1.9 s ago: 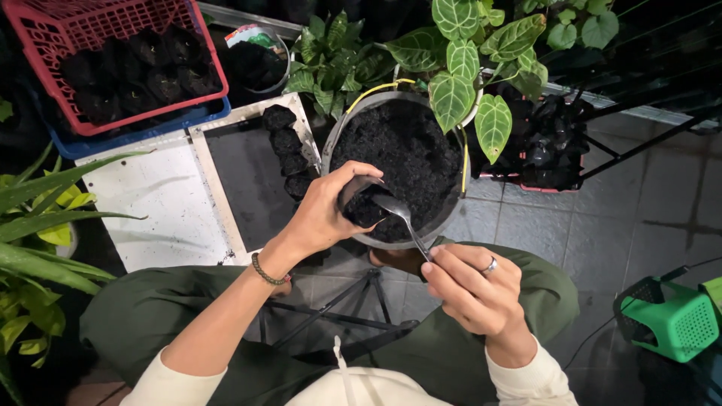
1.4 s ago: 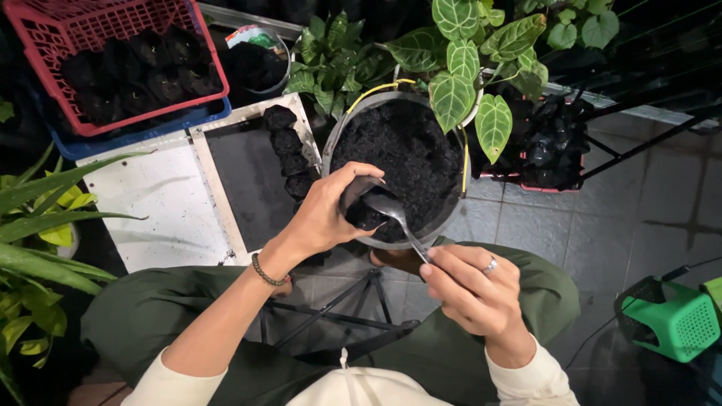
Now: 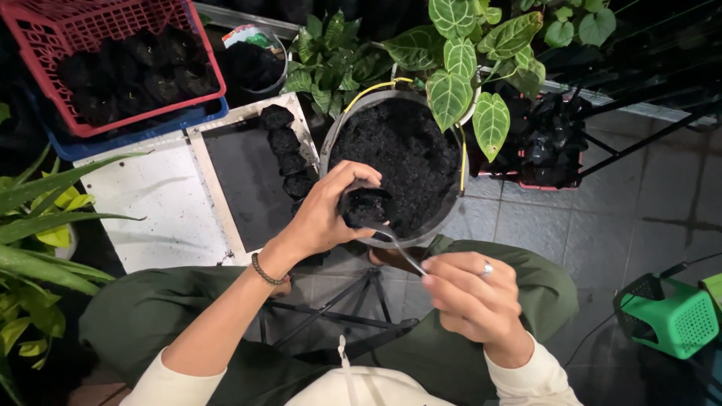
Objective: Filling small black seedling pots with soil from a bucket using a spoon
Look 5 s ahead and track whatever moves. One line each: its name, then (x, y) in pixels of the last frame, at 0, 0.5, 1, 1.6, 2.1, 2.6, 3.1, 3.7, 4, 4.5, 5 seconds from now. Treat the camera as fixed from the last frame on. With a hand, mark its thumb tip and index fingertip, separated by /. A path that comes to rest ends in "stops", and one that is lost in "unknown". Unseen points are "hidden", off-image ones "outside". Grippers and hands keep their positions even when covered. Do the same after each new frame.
metal spoon: (396, 240) (391, 230) (397, 240) (423, 209) hidden hidden hidden hidden hidden hidden hidden
soil-filled black seedling pot: (365, 206) (363, 204) (364, 202) (358, 197) (349, 192) (374, 207) (398, 211) (428, 201) (431, 201) (415, 203) (409, 213)
left hand: (373, 231)/(377, 186) (374, 227)/(373, 171) (373, 227)/(377, 177) (379, 215)/(375, 171) (375, 208)/(366, 166) (395, 228)/(392, 188) (423, 237)/(426, 200) (384, 173)/(389, 181) (398, 187)/(375, 191) (411, 226)/(421, 172) (415, 231)/(409, 178)
right hand: (430, 287)/(425, 280) (415, 271)/(413, 267) (427, 286)/(422, 279) (475, 263)/(460, 256) (373, 244)/(374, 235) (386, 233)/(392, 199) (385, 232)/(397, 197) (404, 221)/(426, 182) (407, 227)/(429, 187) (399, 225)/(429, 182) (364, 233)/(400, 191)

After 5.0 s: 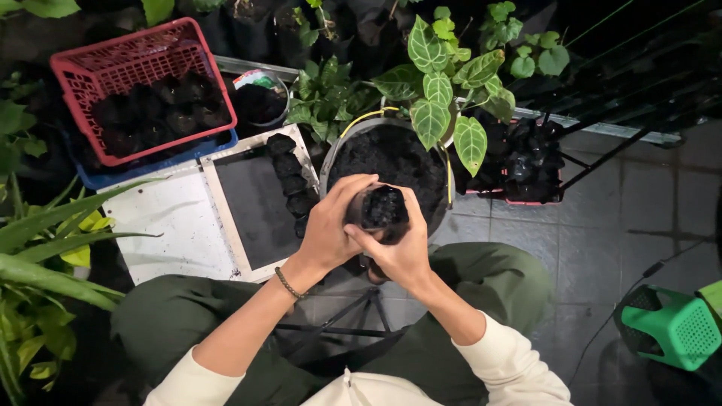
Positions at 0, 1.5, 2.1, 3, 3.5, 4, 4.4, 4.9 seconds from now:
soil-filled black seedling pot: (380, 210) (303, 215) (298, 218) (180, 279) (148, 247) (188, 173) (196, 150) (197, 146)
left hand: (387, 227)/(378, 179) (356, 227)/(350, 175) (358, 223)/(345, 178) (308, 225)/(297, 175) (250, 216)/(240, 171) (245, 184)/(233, 161) (252, 177)/(230, 155) (251, 172)/(233, 152)
right hand: (342, 229)/(372, 192) (340, 229)/(353, 179) (322, 224)/(351, 188) (314, 229)/(312, 180) (278, 203)/(259, 165) (300, 153)/(297, 140) (310, 159)/(306, 143) (299, 159)/(299, 147)

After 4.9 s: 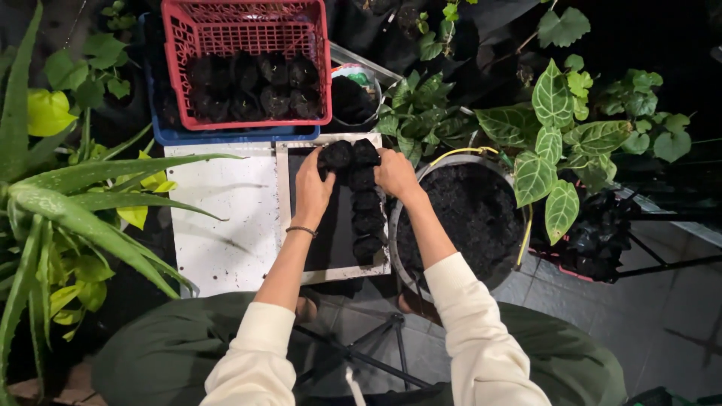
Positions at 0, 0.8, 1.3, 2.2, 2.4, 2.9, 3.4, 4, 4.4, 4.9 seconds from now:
soil-filled black seedling pot: (336, 157) (413, 277) stops
empty black plastic seedling bag: hidden hidden hidden hidden (380, 285) (441, 284) (447, 275) (450, 283) (458, 264) (464, 283)
left hand: (333, 172)/(321, 148) (332, 228)/(329, 203) (321, 257)/(316, 232) (322, 242)/(313, 216) (322, 234)/(316, 207) (438, 284)/(437, 279) (452, 278)/(446, 266) (461, 296)/(436, 285) (442, 284)/(436, 277) (462, 303)/(455, 309)
right hand: (377, 168)/(378, 155) (368, 232)/(366, 225) (376, 291)/(387, 293) (377, 271)/(384, 271) (380, 278)/(386, 275) (446, 299)/(444, 283) (447, 295)/(464, 276) (454, 297)/(457, 290) (478, 279)/(479, 267) (483, 289)/(485, 269)

